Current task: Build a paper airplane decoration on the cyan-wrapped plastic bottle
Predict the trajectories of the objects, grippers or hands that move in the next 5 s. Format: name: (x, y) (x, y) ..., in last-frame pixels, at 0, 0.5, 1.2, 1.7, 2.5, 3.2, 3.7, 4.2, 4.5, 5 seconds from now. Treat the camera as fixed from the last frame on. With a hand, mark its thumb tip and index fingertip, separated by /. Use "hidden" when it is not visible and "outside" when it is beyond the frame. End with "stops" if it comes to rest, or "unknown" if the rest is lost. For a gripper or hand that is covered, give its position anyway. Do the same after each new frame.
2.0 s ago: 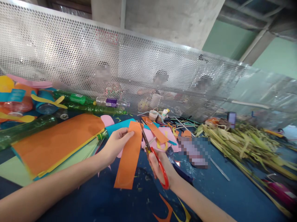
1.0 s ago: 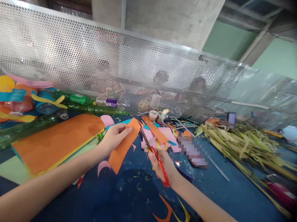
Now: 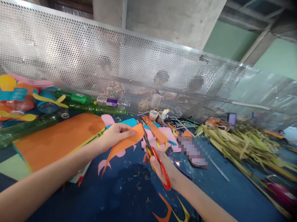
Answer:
orange paper strip: (125, 142) (125, 143) (121, 141) (137, 134) (124, 132) (121, 131) (125, 127) (125, 125) (125, 124) (126, 122)
left hand: (136, 132)/(136, 136) (136, 133)/(136, 138) (134, 133)/(135, 135) (139, 141)/(135, 147) (134, 135)/(135, 145) (136, 134)/(138, 137) (135, 131)/(136, 133) (133, 131)/(135, 132) (132, 128)/(134, 127) (131, 127)/(134, 125)
right hand: (149, 155)/(147, 162) (150, 153)/(150, 163) (149, 152)/(152, 162) (149, 148)/(152, 162) (152, 158)/(147, 169) (151, 157)/(149, 168) unknown

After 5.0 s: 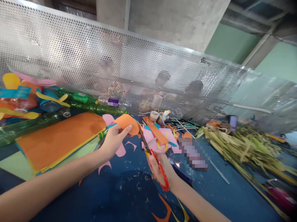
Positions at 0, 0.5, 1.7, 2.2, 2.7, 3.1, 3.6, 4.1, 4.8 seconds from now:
orange paper strip: (127, 122) (129, 125) (131, 127) (131, 127) (130, 128) (127, 122) (127, 122) (132, 129) (131, 173)
red and yellow scissors: (151, 154) (150, 154) (151, 154) (151, 155) (152, 155) (152, 154) (150, 153) (161, 144) (163, 140)
left hand: (133, 126)/(134, 125) (134, 129)/(135, 133) (138, 134)/(141, 135) (139, 133)/(141, 134) (138, 132)/(138, 129) (139, 133)/(138, 128) (138, 133)/(137, 129) (142, 139)/(144, 139) (131, 125)/(140, 149)
right hand: (147, 155)/(152, 169) (148, 156)/(147, 169) (150, 154)/(148, 165) (150, 155)/(149, 165) (148, 156)/(151, 165) (148, 156)/(154, 164) (147, 153)/(151, 166) (146, 152)/(154, 150) (155, 152)/(155, 150)

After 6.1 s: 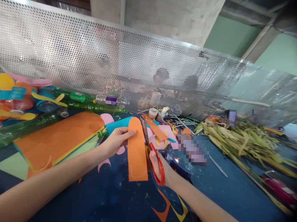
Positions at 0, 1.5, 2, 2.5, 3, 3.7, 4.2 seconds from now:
orange paper strip: (137, 150) (138, 151) (138, 151) (139, 151) (133, 139) (136, 138) (133, 144)
red and yellow scissors: (150, 149) (149, 148) (149, 149) (153, 144) (156, 140) (160, 139) (149, 148)
left hand: (138, 132)/(140, 134) (139, 131)/(140, 133) (139, 131)/(140, 134) (138, 132)/(139, 133) (128, 126)/(126, 119) (138, 135)/(137, 135) (137, 130)/(133, 131)

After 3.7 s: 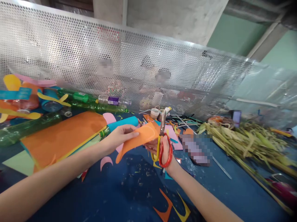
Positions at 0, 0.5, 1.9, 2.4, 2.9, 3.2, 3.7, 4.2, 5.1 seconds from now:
orange paper strip: (138, 138) (135, 144) (133, 146) (137, 150) (139, 153) stops
red and yellow scissors: (162, 139) (151, 148) stops
left hand: (140, 134)/(139, 135) (139, 129)/(135, 131) (141, 131)/(141, 132) (142, 133)/(142, 132) (142, 135)/(142, 133) (142, 135)/(142, 134) (140, 130)/(141, 131) (138, 128)/(139, 132) (138, 128)/(139, 131)
right hand: (162, 135)/(152, 141) (150, 150)/(148, 160) (148, 153)/(148, 162) unknown

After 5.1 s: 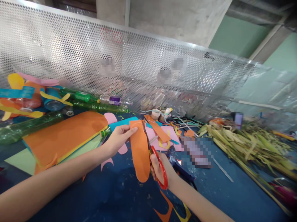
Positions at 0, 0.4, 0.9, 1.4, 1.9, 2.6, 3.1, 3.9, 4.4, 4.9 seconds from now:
orange paper strip: (140, 151) (136, 146) (130, 142) (126, 145) (125, 150) (121, 152) (118, 149) (121, 146) (134, 127) (122, 129)
left hand: (139, 128)/(140, 132) (137, 126)/(140, 128) (136, 124)/(138, 128) (134, 123)/(136, 128) (138, 126)/(136, 134) (139, 130)/(138, 136) (138, 129)/(135, 136) (137, 133)/(134, 126) (147, 146)/(145, 145) (134, 130)/(132, 135)
right hand: (148, 154)/(150, 165) (149, 153)/(152, 164) (150, 151)/(153, 162) (149, 152)/(151, 164) (150, 156)/(147, 162) (150, 154)/(148, 162) (150, 153)/(150, 160) (149, 148)/(150, 162) (158, 151)/(150, 160) (152, 156)/(147, 167)

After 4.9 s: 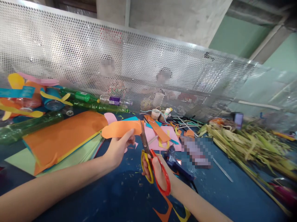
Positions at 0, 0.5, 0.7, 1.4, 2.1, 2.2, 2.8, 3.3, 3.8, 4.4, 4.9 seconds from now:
orange paper strip: (122, 129) (116, 132) (116, 133) (116, 133) (119, 130) (118, 130) (120, 125) (123, 124) (121, 118) (123, 117) (125, 120)
left hand: (134, 130)/(132, 134) (136, 132)/(136, 137) (136, 132)/(137, 138) (137, 132)/(138, 138) (136, 131)/(136, 135) (136, 130)/(135, 135) (134, 129)/(132, 132) (132, 125)/(134, 124) (132, 123)/(133, 122) (135, 126)/(137, 127) (136, 126)/(137, 127)

